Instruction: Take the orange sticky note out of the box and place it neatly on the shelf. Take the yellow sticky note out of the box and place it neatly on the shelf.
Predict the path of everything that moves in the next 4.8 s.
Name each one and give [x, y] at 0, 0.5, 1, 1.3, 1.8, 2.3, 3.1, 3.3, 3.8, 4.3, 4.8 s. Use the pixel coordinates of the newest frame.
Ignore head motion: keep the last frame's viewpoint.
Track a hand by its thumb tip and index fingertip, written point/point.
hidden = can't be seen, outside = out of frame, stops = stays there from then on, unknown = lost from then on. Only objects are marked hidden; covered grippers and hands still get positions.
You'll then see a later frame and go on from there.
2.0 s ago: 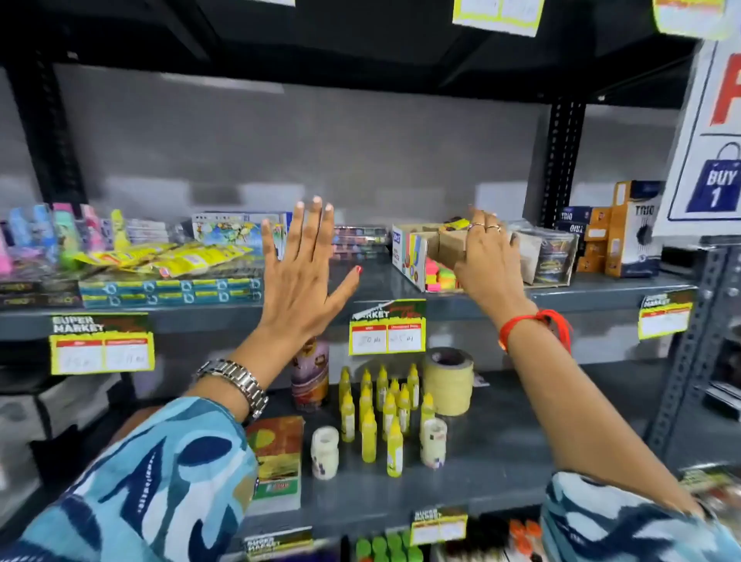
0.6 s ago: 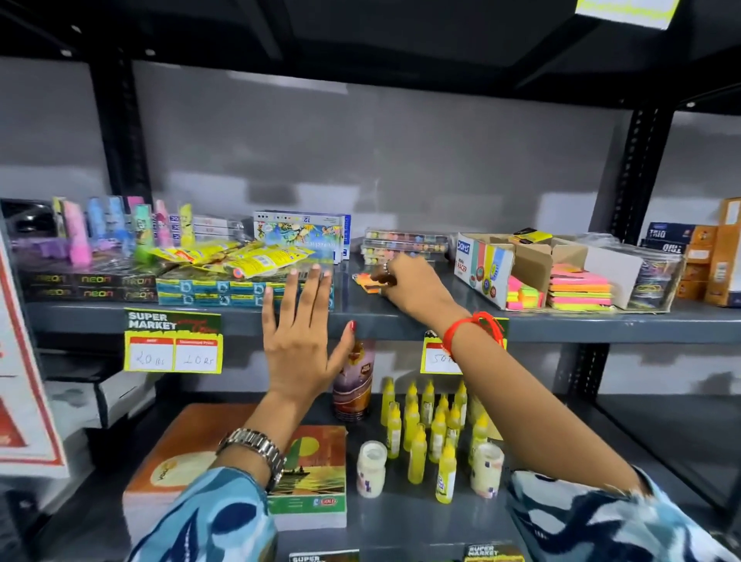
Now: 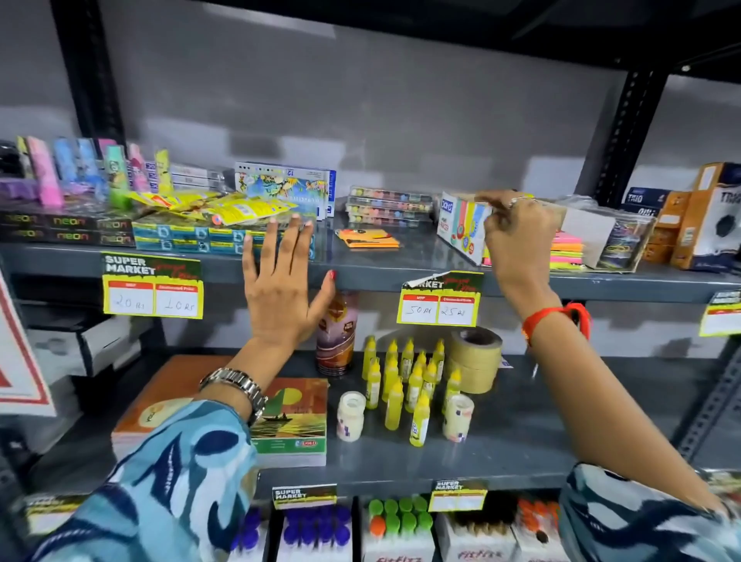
pink sticky note pack: [566, 241] [538, 243] [454, 163] [410, 231] [423, 245] stops
orange sticky note pack: hidden hidden [551, 234] [551, 234] [551, 234] [538, 246] [357, 234] [347, 246] [361, 248] stops
yellow sticky note pack: hidden hidden hidden hidden hidden hidden [545, 242] [545, 242] [545, 242] [536, 251] [543, 200]
right hand: [501, 213]/[480, 192] [559, 247]/[552, 242] [495, 193]/[486, 174] [438, 238]/[425, 230] [463, 234]/[456, 224] [543, 261]/[548, 246] [387, 239]/[364, 218] [384, 253]/[384, 261] [408, 231]/[403, 221] [546, 263]/[554, 264] [575, 213]/[576, 212]

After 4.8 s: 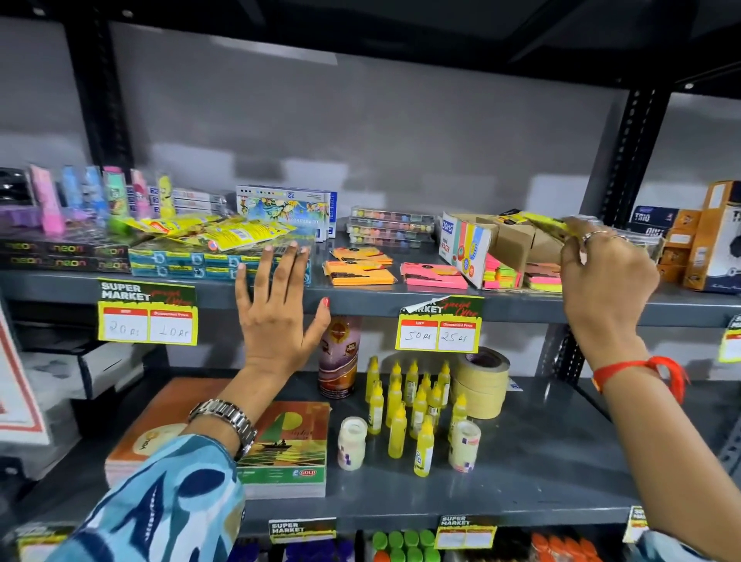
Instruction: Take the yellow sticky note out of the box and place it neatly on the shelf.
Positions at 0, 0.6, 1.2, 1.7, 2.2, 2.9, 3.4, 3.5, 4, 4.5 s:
orange sticky note pack: [359, 272] [359, 272] [359, 272] [359, 272] [359, 272] [335, 271] [336, 268] [333, 274] [349, 218] [353, 250]
yellow sticky note pack: [544, 224] [423, 216] [404, 231] [403, 241] [400, 252] [428, 259] [428, 259] [428, 259] [428, 259] hidden
right hand: [579, 236]/[579, 234] [455, 226]/[445, 202] [423, 231]/[427, 233] [416, 235]/[420, 230] [418, 248]/[415, 246] [335, 272]/[355, 254] [318, 283]/[331, 263] [326, 297]/[336, 265] [369, 216]/[358, 202] [373, 242]/[369, 241]

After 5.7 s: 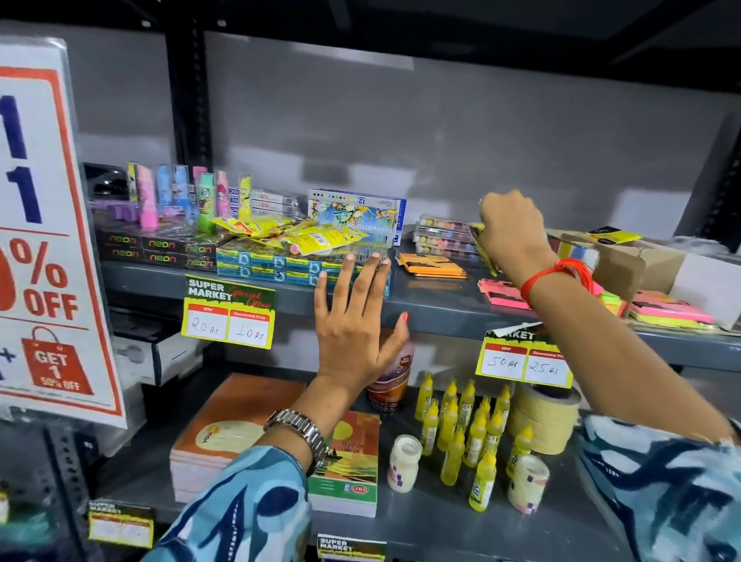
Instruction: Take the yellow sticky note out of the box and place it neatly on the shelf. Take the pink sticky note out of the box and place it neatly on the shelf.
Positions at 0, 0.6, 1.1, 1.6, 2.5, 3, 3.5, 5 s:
yellow sticky note pack: [482, 246] [411, 282] [438, 290] [438, 290] [438, 290] [438, 290] [438, 290] [486, 223]
pink sticky note pack: [670, 309] [670, 309] [662, 313] [654, 316] [496, 284] [514, 286] stops
right hand: [496, 228]/[495, 219] [400, 307]/[432, 330] [665, 284]/[658, 265] [670, 319]/[659, 307] [532, 298]/[525, 305] [659, 295]/[673, 283] [634, 297]/[692, 304] [472, 223]/[506, 221]

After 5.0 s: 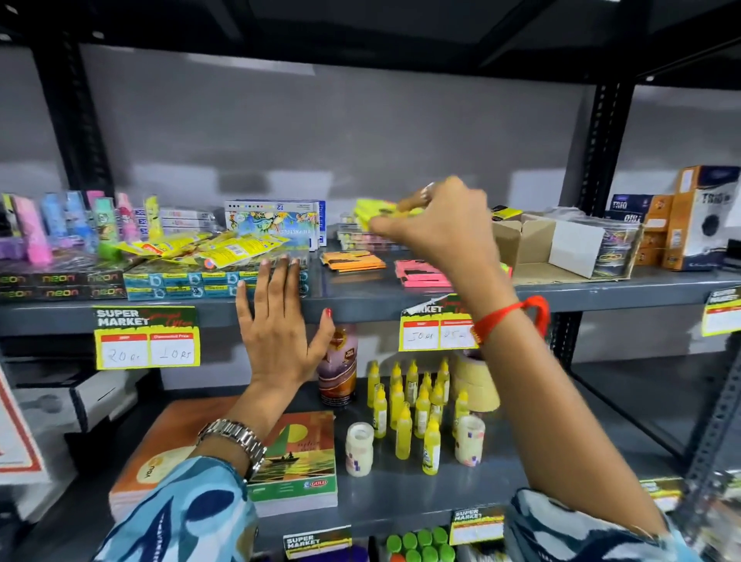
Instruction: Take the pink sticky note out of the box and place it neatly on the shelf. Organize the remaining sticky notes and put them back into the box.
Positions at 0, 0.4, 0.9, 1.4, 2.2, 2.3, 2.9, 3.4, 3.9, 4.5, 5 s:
orange sticky note pack: [354, 264] [354, 264] [354, 264] [354, 264] [354, 264] [354, 264] [354, 264] [354, 264] [354, 264] [339, 260] [338, 261]
pink sticky note pack: [421, 278] [421, 278] [421, 278] [413, 273] [400, 273] [400, 275] [405, 258] [538, 228] [519, 265] [541, 263] [541, 263]
yellow sticky note pack: [380, 217] [542, 235] [521, 269] [537, 272] stops
pink sticky note pack: [418, 268] [418, 268] [418, 268] [412, 265] [401, 267] [401, 269] [404, 252] [535, 220] [518, 256] [535, 257] [535, 257]
left hand: [323, 303]/[288, 261] [345, 297]/[311, 251] [341, 301]/[310, 258] stops
right hand: [367, 218]/[400, 213] [528, 237]/[571, 247] [527, 233]/[534, 266] [390, 271]/[437, 259] [390, 273]/[429, 272] [387, 274]/[428, 269] [386, 256]/[424, 258] [507, 219]/[543, 236] [530, 229]/[536, 260] [325, 269]/[358, 266] [339, 257]/[354, 253]

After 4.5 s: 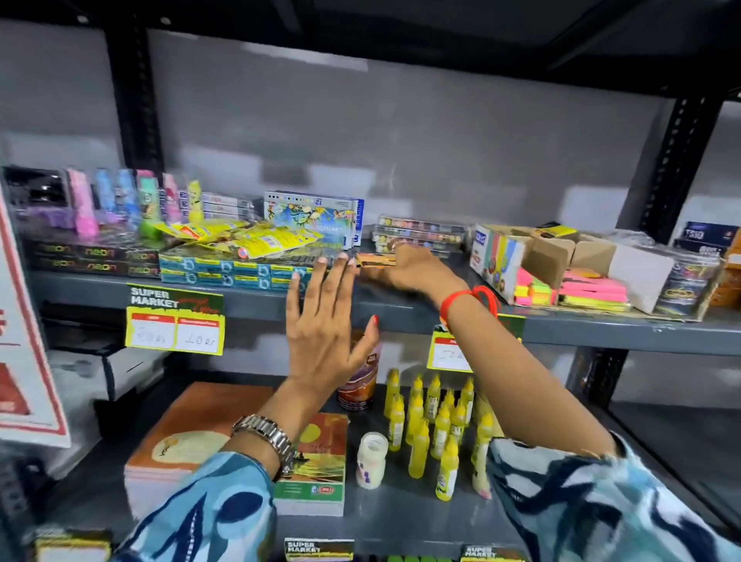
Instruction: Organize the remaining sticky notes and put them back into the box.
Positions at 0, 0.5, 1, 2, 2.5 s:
orange sticky note pack: [373, 263] [372, 263] [496, 207] [589, 271] [589, 271]
orange sticky note pack: [373, 257] [372, 258] [495, 195] [589, 264] [589, 264]
left hand: [371, 307]/[343, 257] [373, 307]/[346, 259] [385, 305]/[348, 253] [521, 240]/[481, 215] [499, 214]/[527, 245]
right hand: [358, 270]/[392, 271] [374, 260]/[390, 258] [480, 218]/[503, 191] [630, 227]/[588, 261] [652, 222]/[642, 237]

